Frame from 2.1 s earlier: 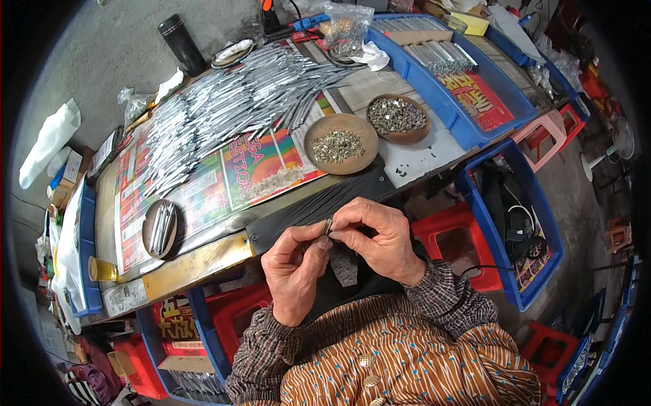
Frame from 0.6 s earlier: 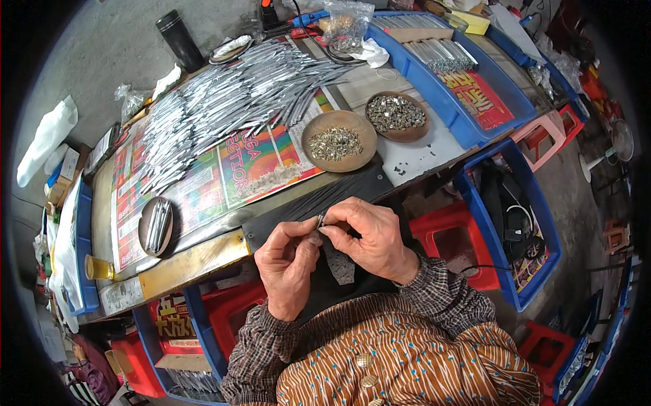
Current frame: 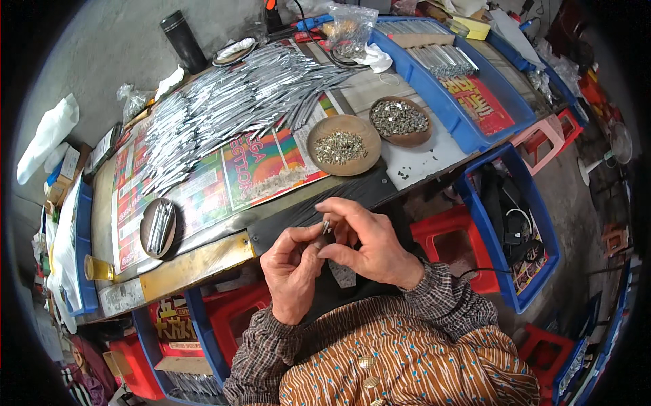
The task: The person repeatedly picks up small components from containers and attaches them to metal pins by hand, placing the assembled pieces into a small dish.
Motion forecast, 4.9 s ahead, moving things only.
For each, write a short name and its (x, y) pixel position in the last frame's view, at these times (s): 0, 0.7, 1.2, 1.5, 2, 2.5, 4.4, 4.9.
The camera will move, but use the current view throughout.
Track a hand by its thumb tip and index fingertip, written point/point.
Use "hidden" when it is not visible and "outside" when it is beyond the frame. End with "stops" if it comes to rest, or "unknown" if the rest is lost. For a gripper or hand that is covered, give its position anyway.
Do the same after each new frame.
silver metal pin: (325, 226) (319, 230) (314, 233) (225, 257) (244, 233) (206, 242) hidden hidden
left hand: (318, 242)/(320, 228) (313, 249)/(314, 233) (304, 247)/(301, 238) (221, 271)/(223, 260) (236, 249)/(239, 237) (201, 250)/(201, 247) (209, 219)/(209, 210) (223, 175)/(223, 170)
right hand: (320, 245)/(327, 202) (312, 242)/(327, 222) (309, 232)/(323, 228) (315, 221)/(333, 218) (313, 219)/(331, 217) (317, 223)/(331, 219) (362, 182)/(364, 163) (363, 176)/(362, 169)

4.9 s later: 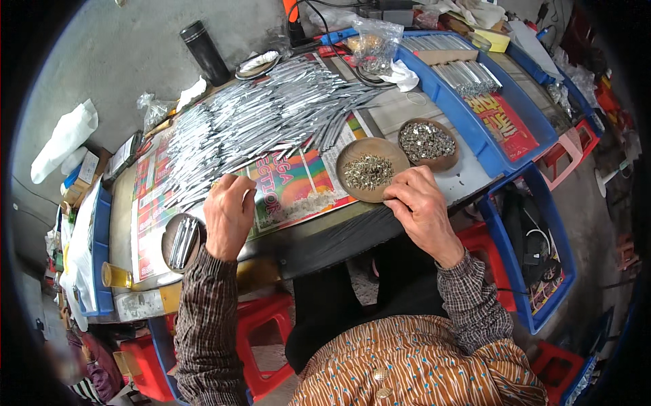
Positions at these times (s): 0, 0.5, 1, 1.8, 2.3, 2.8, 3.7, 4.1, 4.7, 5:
silver metal pin: hidden hidden hidden (324, 223) (354, 263) (359, 265) (360, 251) (363, 252) (370, 238) (366, 236)
left hand: (250, 193)/(250, 188) (270, 147)/(268, 142) (263, 147)/(261, 145) (315, 243)/(316, 231) (350, 274)/(355, 258) (356, 275)/(359, 259) (348, 268)/(355, 248) (352, 269)/(357, 251) (355, 254)/(361, 236) (346, 252)/(356, 236)
right hand: (392, 200)/(391, 194) (391, 199)/(394, 193) (392, 199)/(398, 193) (379, 225)/(379, 220) (367, 244)/(367, 240) (368, 246)/(371, 240) (367, 241)/(369, 239) (367, 243)/(362, 236) (368, 243)/(364, 237) (380, 232)/(379, 226)

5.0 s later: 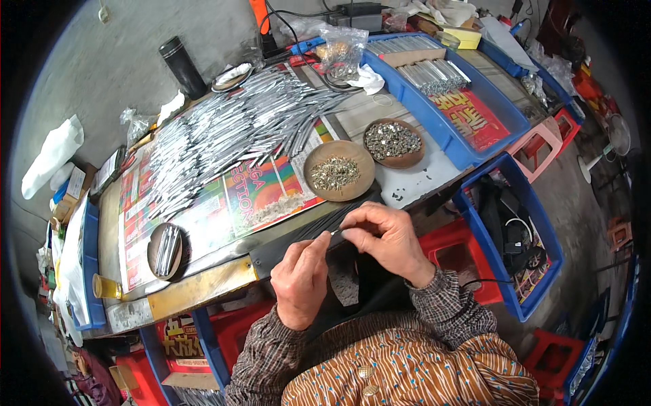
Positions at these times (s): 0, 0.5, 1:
silver metal pin: (334, 233) (308, 232) (321, 225)
left hand: (317, 250)/(323, 234) (294, 249)/(300, 236) (312, 250)/(315, 229)
right hand: (347, 230)/(346, 224) (403, 172)/(408, 155) (410, 164)/(415, 148)

